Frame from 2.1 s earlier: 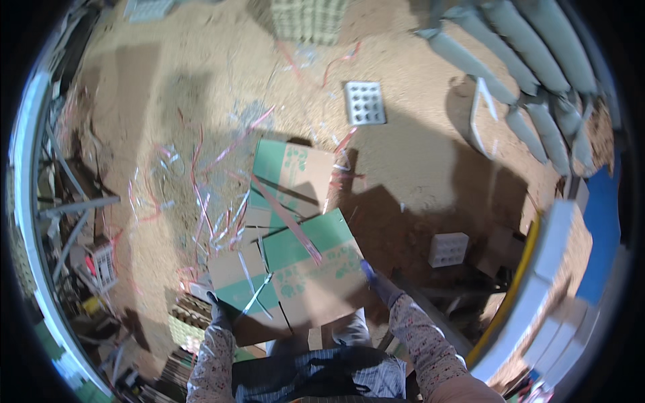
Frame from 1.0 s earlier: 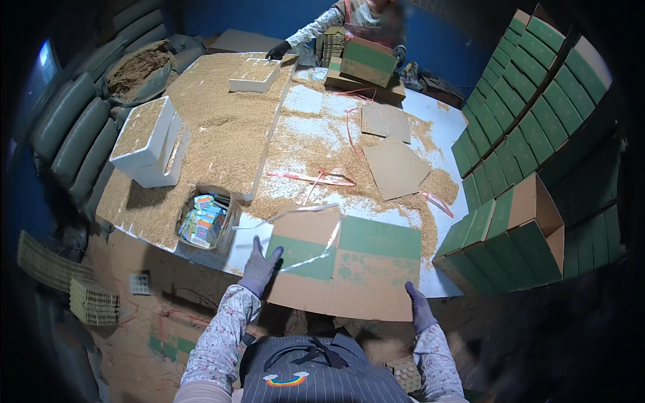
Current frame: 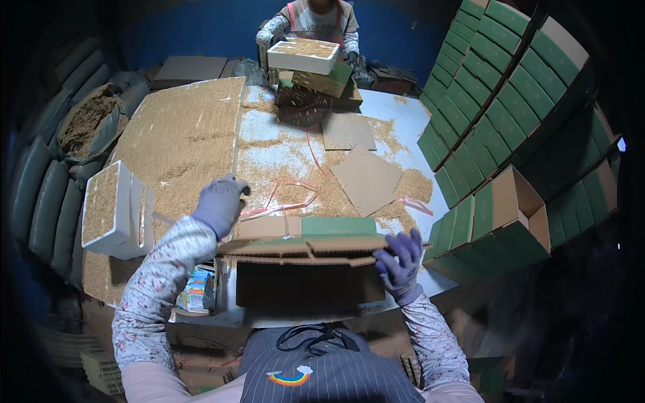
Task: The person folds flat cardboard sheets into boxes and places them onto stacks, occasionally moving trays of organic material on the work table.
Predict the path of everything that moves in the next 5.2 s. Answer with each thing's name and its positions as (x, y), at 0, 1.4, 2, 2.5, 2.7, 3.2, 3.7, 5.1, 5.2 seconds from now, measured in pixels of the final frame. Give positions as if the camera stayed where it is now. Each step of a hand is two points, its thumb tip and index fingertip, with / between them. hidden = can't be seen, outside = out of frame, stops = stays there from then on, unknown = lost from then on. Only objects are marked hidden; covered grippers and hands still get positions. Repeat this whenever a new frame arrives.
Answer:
white plastic strap: (234, 207) hidden (243, 236) stops
green and brown cardboard box: (312, 250) (337, 248) (333, 258) (335, 245) (336, 249) (333, 265) (325, 258) (311, 261) (311, 261)
white foam tray of husks: (105, 205) (105, 205) (105, 205) (106, 195) (105, 196) (336, 181) (322, 255) (293, 285) hidden
brown cardboard liner sheet: (367, 180) (367, 180) (367, 180) (367, 180) (367, 180) (367, 180) (367, 180) (326, 238) (330, 259)
left hand: (250, 210)/(252, 201) (313, 242)/(308, 203) (280, 232)/(270, 230) (103, 200)/(102, 240) (102, 205)/(109, 230) (281, 205)/(270, 186) (279, 280)/(255, 246) (265, 262)/(260, 247) (308, 271)/(307, 257)
right hand: (375, 261)/(378, 246) (384, 249)/(381, 219) (385, 208)/(381, 210) (394, 209)/(389, 207) (395, 214)/(389, 213) (363, 197)/(360, 200) (357, 205)/(349, 215) (377, 275)/(362, 270) (362, 297)/(354, 295)

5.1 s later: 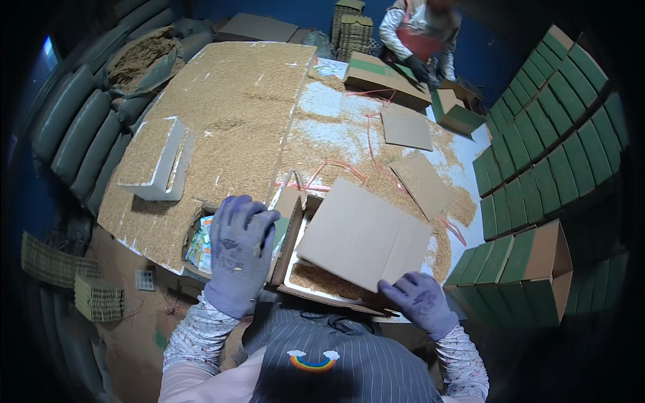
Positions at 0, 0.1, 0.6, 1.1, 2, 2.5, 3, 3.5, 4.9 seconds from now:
green and brown cardboard box: (338, 264) (338, 264) (351, 258) (410, 290) (563, 265) (563, 239) stops
green and brown cardboard box: hidden hidden hidden hidden hidden (354, 262) (366, 234) (372, 257) (345, 258)
white foam tray of husks: (151, 154) (151, 154) (151, 154) (151, 154) (151, 154) (151, 154) (151, 154) (151, 154) (140, 163)
brown cardboard liner sheet: (365, 237) (364, 261) (343, 264) (396, 294) (560, 248) hidden hidden hidden hidden
left hand: (294, 247)/(293, 229) (336, 267)/(339, 252) (290, 253)/(281, 238) (357, 261)/(354, 233) (522, 234)/(513, 240) (350, 318)/(356, 275) (333, 249)/(329, 225) (374, 261)/(399, 214) (134, 184)/(126, 198)
right hand: (402, 288)/(389, 279) (378, 305)/(370, 300) (384, 275)/(384, 259) (410, 315)/(405, 305) (555, 294)/(550, 286) (401, 297)/(412, 285) (417, 244)/(426, 215) (370, 286)/(376, 279) (409, 232)/(404, 211)

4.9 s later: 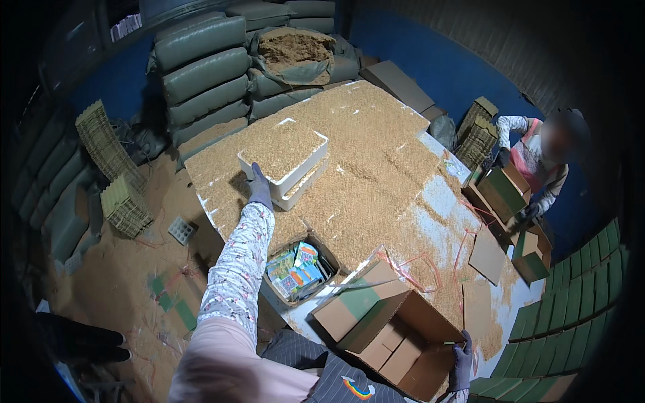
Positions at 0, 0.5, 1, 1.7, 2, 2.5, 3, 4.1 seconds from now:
green and brown cardboard box: (405, 345) (413, 347) (398, 362) (410, 341) (410, 341) (410, 341) (410, 341) (404, 343)
white foam tray of husks: (284, 154) (340, 166) (454, 331) (412, 342) (408, 343) (408, 343) (408, 343) hidden
brown cardboard liner sheet: (477, 307) (477, 307) (477, 307) (477, 307) (473, 306) (497, 317) (508, 321) (410, 347)
colorful leaflet: hidden hidden hidden hidden hidden (290, 260) (405, 317) hidden
left hand: (264, 165)/(245, 168) (312, 169)/(317, 173) (425, 311)/(427, 289) (385, 328)/(392, 308) (305, 289)/(300, 277) (301, 282)/(299, 271) (380, 323)/(396, 311) (378, 321)/(370, 296)
right hand: (454, 349)/(461, 332) (462, 362)/(466, 353) (473, 332)/(462, 328) (479, 331)/(490, 329) (472, 326)/(479, 323) (499, 349)/(501, 345) (477, 379)/(489, 372) (411, 362)/(423, 352)

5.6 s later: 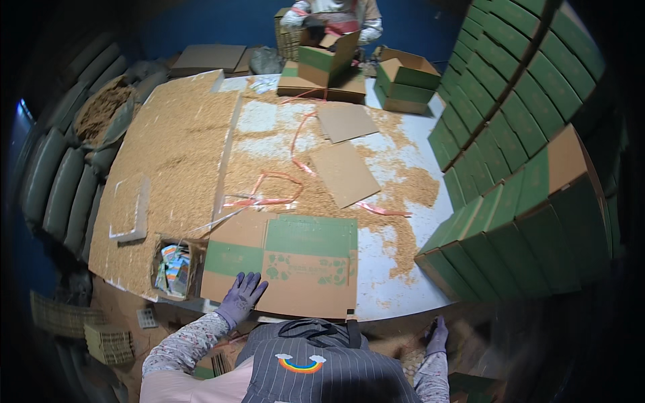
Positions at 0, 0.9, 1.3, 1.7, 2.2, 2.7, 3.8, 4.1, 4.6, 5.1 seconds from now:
white plastic strap: (222, 220) (222, 220) (222, 220) (222, 220) (222, 220) (222, 220) (222, 220) (222, 220) (195, 330) hidden
green and brown cardboard box: (282, 265) (272, 266) (267, 261) (269, 253) (302, 268) (307, 260) (288, 297) (285, 257) stops
white foam tray of husks: hidden hidden hidden (185, 213) (185, 213) (184, 189) (278, 253) (287, 258) (281, 261) (281, 261)
brown cardboard liner sheet: (344, 174) (344, 174) (344, 174) (344, 174) (344, 174) (344, 174) (344, 174) (344, 174) (350, 174) (367, 137)
left hand: (255, 303)/(262, 281) (253, 272)/(254, 228) (246, 221)/(248, 195) (247, 301)/(255, 249) (214, 231)/(200, 233) (201, 205)/(182, 228) (239, 274)/(228, 245) (254, 276)/(238, 243) (151, 313)/(152, 309) (180, 287)/(169, 286)
right hand: (440, 315)/(435, 317) (296, 297)/(310, 287) (356, 300)/(335, 263) (341, 225)/(342, 199) (367, 217)/(362, 218) (370, 221)/(364, 221) (344, 210)/(344, 209) (350, 194)/(346, 199) (364, 183)/(373, 175) (407, 153)/(410, 147)

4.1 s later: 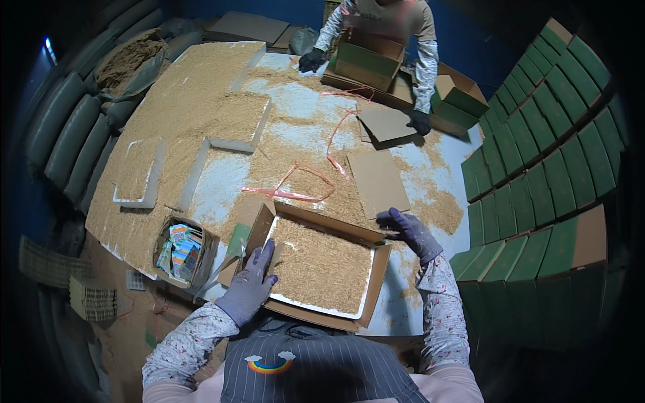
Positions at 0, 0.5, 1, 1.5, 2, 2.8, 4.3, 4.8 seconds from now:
white plastic strap: (217, 277) (191, 309) hidden hidden hidden hidden hidden hidden
brown cardboard liner sheet: (378, 182) (388, 183) (429, 159) (450, 217) (444, 220) (314, 267) hidden hidden
left hand: (276, 277)/(266, 238) (152, 290)/(153, 285) (186, 262)/(174, 258) (173, 248)/(168, 251) (162, 234)/(159, 227) (290, 283)/(296, 269) (562, 245)/(557, 247) (280, 305)/(291, 271)
right hand: (392, 212)/(384, 214) (400, 197)/(409, 191) (460, 188)/(463, 182) (477, 259)/(482, 247) (474, 270)/(480, 257) (346, 295)/(339, 285) unknown

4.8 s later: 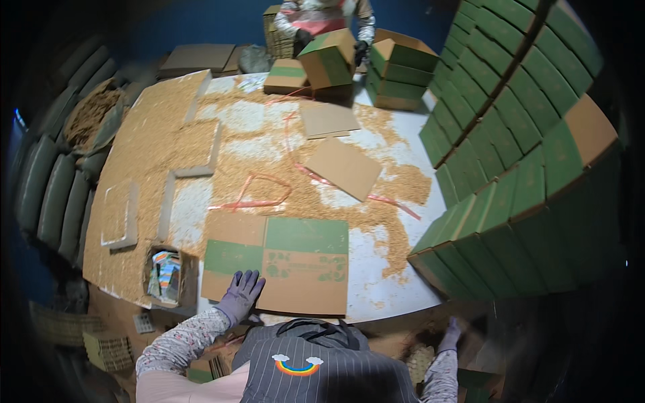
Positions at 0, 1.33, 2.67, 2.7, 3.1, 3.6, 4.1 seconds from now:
green and brown cardboard box: (277, 264) (251, 257) (297, 259) (297, 259) (282, 250) (281, 310) (267, 261)
white foam tray of husks: (119, 215) (119, 215) (132, 205) (133, 204) (206, 172) (250, 258) (256, 258)
left hand: (267, 314)/(267, 279) (232, 224)/(234, 198) (127, 216)/(125, 237) (124, 218)/(123, 235) (161, 203)/(162, 190) (207, 274)/(196, 245) (226, 279)/(215, 257)
right hand: (457, 314)/(453, 314) (328, 276)/(309, 259) (368, 220)/(363, 219) (364, 220)/(360, 219) (341, 208)/(341, 197) (315, 211)/(312, 211) (358, 201)/(368, 180)

